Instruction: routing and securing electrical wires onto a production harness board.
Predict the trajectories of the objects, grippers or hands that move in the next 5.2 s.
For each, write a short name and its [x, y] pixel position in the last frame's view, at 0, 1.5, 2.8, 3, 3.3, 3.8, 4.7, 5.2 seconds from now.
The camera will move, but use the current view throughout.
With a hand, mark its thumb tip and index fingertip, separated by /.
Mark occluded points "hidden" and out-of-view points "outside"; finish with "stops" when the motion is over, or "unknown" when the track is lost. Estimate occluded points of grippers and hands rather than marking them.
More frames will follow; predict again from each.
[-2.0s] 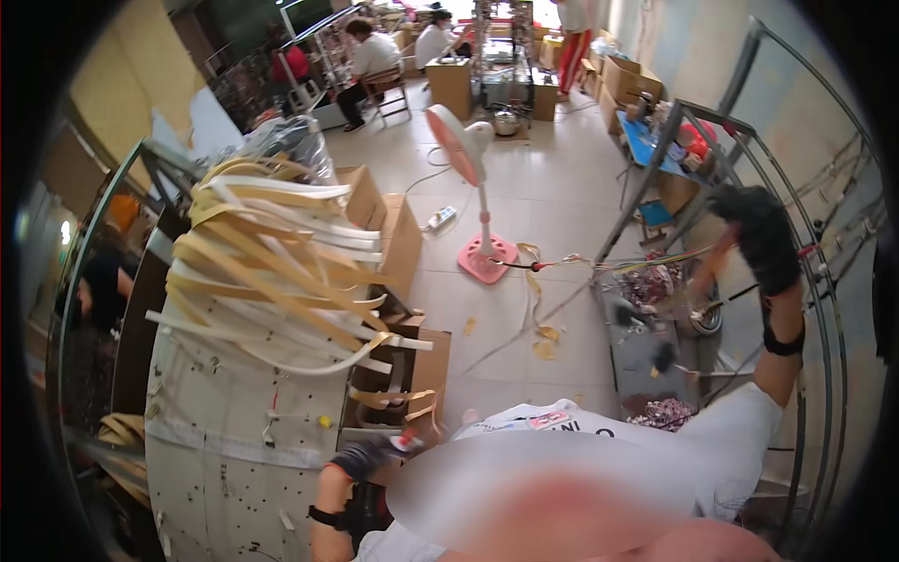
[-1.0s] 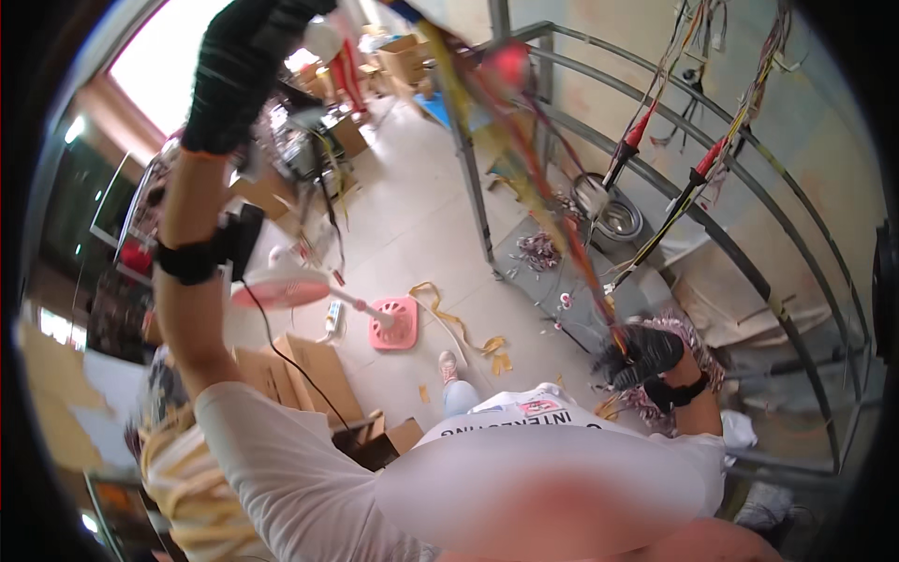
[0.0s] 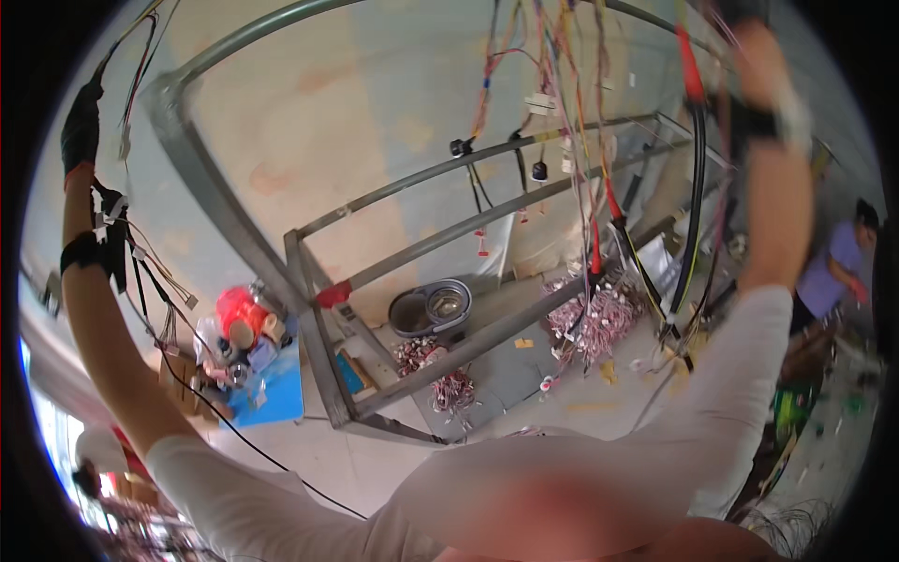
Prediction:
right hand: outside [727, 432]/[725, 432] [757, 467]/[756, 469] [778, 454]/[776, 456] [802, 458]/[802, 461] [842, 430]/[845, 431] [830, 402]/[829, 405] [825, 387]/[825, 385]

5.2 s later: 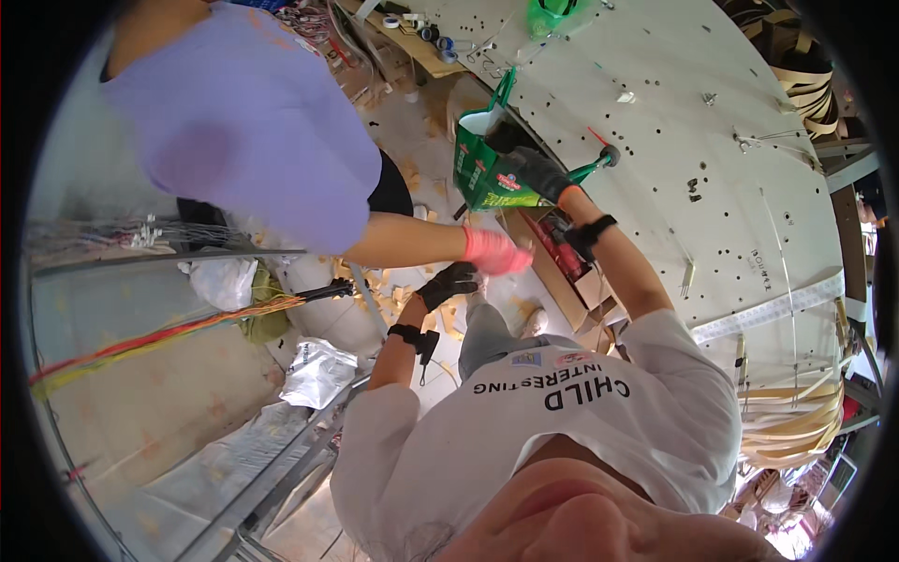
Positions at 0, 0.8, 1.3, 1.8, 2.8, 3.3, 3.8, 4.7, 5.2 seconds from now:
bundle of thin pink and gray wires with white connectors: hidden [437, 105] [392, 37] [424, 88] [418, 144] [544, 141] [570, 123] [567, 156] [621, 95]
left hand: [471, 272]/[474, 260] [396, 215]/[370, 205] [467, 13]/[450, 5] [433, 188]/[440, 190] [472, 270]/[479, 267] [585, 255]/[601, 213] [579, 188]/[577, 175] [621, 343]/[626, 328] [672, 192]/[699, 149]
right hand: [515, 175]/[510, 166] [538, 314]/[548, 303] [536, 291]/[541, 276] [491, 193]/[494, 178] [487, 229]/[469, 213] [628, 264]/[606, 250] [637, 300]/[623, 282] [651, 289]/[633, 277] [730, 274]/[701, 253]

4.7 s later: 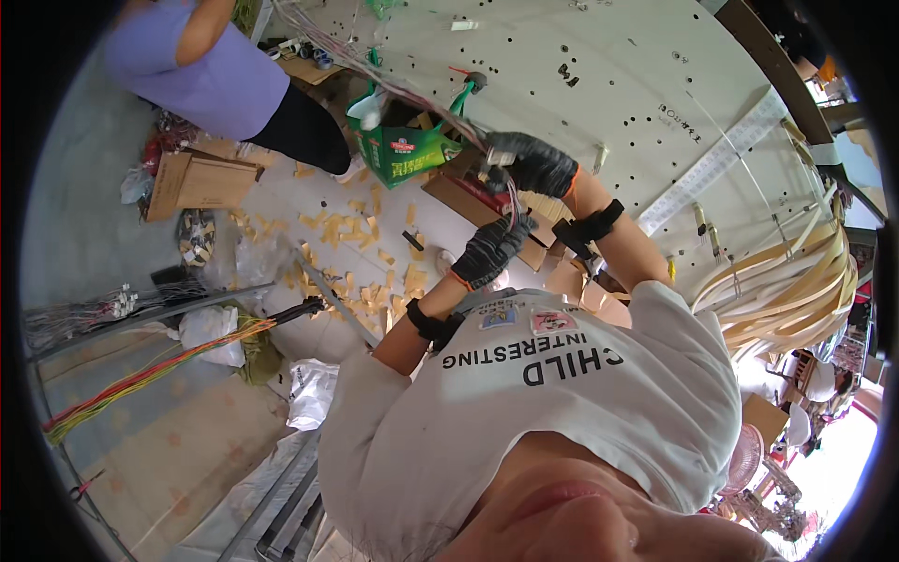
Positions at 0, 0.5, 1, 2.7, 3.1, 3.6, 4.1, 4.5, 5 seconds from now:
bundle of thin pink and gray wires with white connectors: [414, 98] [408, 24] outside outside outside outside outside outside outside
left hand: [524, 236]/[527, 222] [443, 59]/[429, 12] [510, 29]/[526, 3] outside outside outside outside outside outside
right hand: [496, 155]/[480, 157] [518, 78]/[500, 87] [516, 27]/[516, 14] [572, 14]/[578, 8] [577, 16]/[581, 9] outside outside outside outside

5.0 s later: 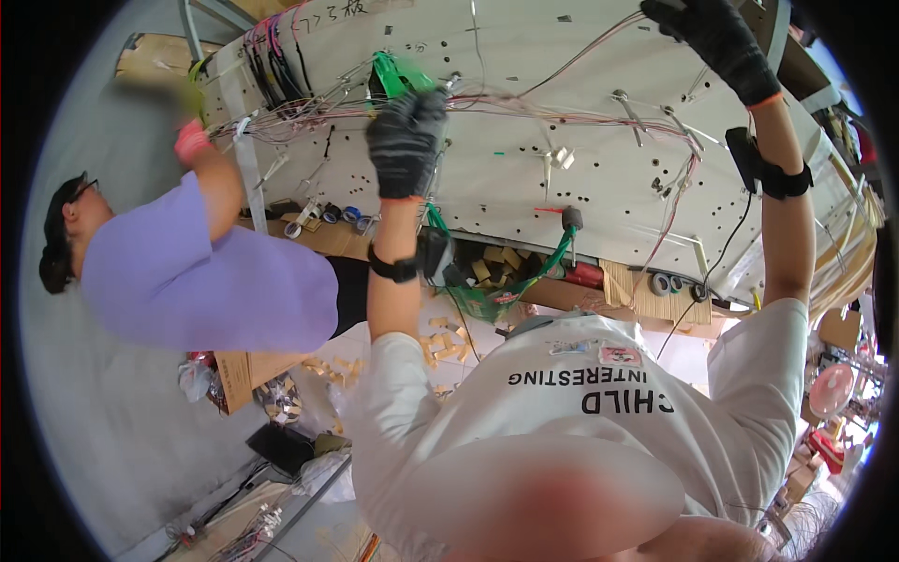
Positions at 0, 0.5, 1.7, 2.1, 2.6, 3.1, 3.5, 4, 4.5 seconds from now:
bundle of thin pink and gray wires with white connectors: [471, 101] [482, 108] [528, 112] [528, 112] [523, 114] [537, 104] [499, 103] [469, 106] [455, 109]
left hand: [444, 93]/[444, 95] [545, 147]/[542, 142] [622, 139]/[625, 131] [619, 106]/[618, 98] [620, 130]/[618, 118] [582, 33]/[584, 41] outside [483, 130]/[471, 122] [428, 164]/[435, 177]
right hand: [656, 5]/outside [679, 94]/[678, 77] [640, 144]/[657, 135] [646, 144]/[655, 136] [644, 141]/[653, 130] [700, 146]/[706, 127] [540, 48]/[526, 50] [561, 90]/[568, 90] [560, 85]/[559, 68]

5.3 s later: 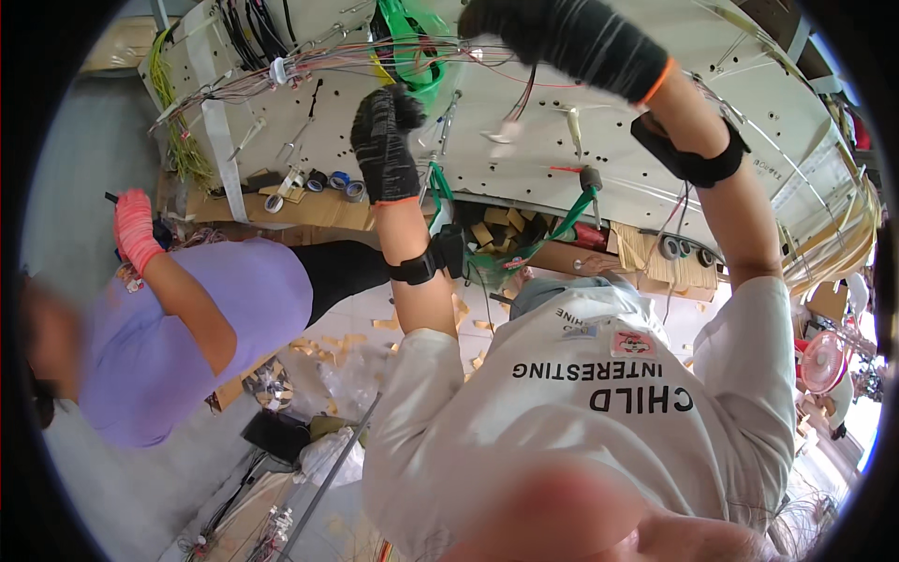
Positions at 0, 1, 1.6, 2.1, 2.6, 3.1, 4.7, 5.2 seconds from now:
bundle of thin pink and gray wires with white connectors: [449, 53] [458, 43] [447, 57] [446, 64] [447, 67] [446, 55] [423, 66] [412, 65]
left hand: [420, 102]/[415, 91] [414, 18]/[409, 10] [400, 74]/[422, 57] [415, 76]/[425, 60] [458, 86]/[443, 61] [471, 82]/[460, 71] [421, 94]/[411, 74] [455, 95]/[436, 75]
right hand: [483, 29]/[472, 24] [542, 185]/[531, 168] [600, 191]/[574, 167] [557, 187]/[550, 158] [494, 86]/[486, 55] [485, 58]/[486, 44] [469, 61]/[458, 49] [457, 50]/[435, 34]

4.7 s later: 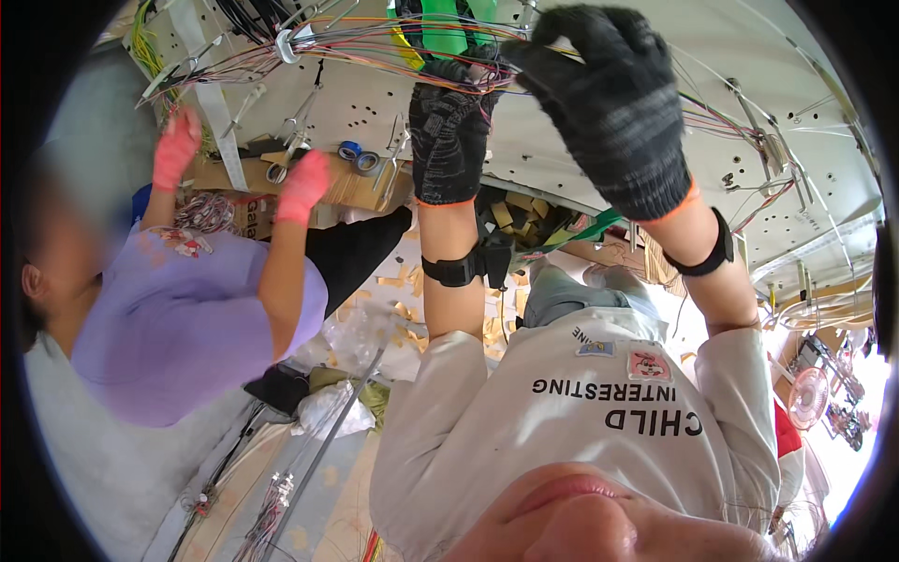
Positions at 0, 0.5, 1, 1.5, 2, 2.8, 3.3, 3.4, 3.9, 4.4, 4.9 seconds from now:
bundle of thin pink and gray wires with white connectors: [471, 56] [455, 51] [458, 47] [463, 52] [443, 43] [442, 23] [422, 30] [430, 23] [414, 25] [420, 26] [420, 19]
left hand: [463, 89]/[451, 57] [506, 93]/[484, 63] [496, 87]/[486, 65] [473, 74]/[453, 50] [490, 78]/[448, 50] [507, 53]/[451, 43] [331, 96]/[344, 89] [328, 126]/[345, 116] [339, 146]/[294, 125] outside outside
right hand: [541, 66]/[529, 47] [525, 47]/[496, 18] [526, 66]/[510, 37] [502, 72]/[486, 33] outside outside outside outside outside unknown

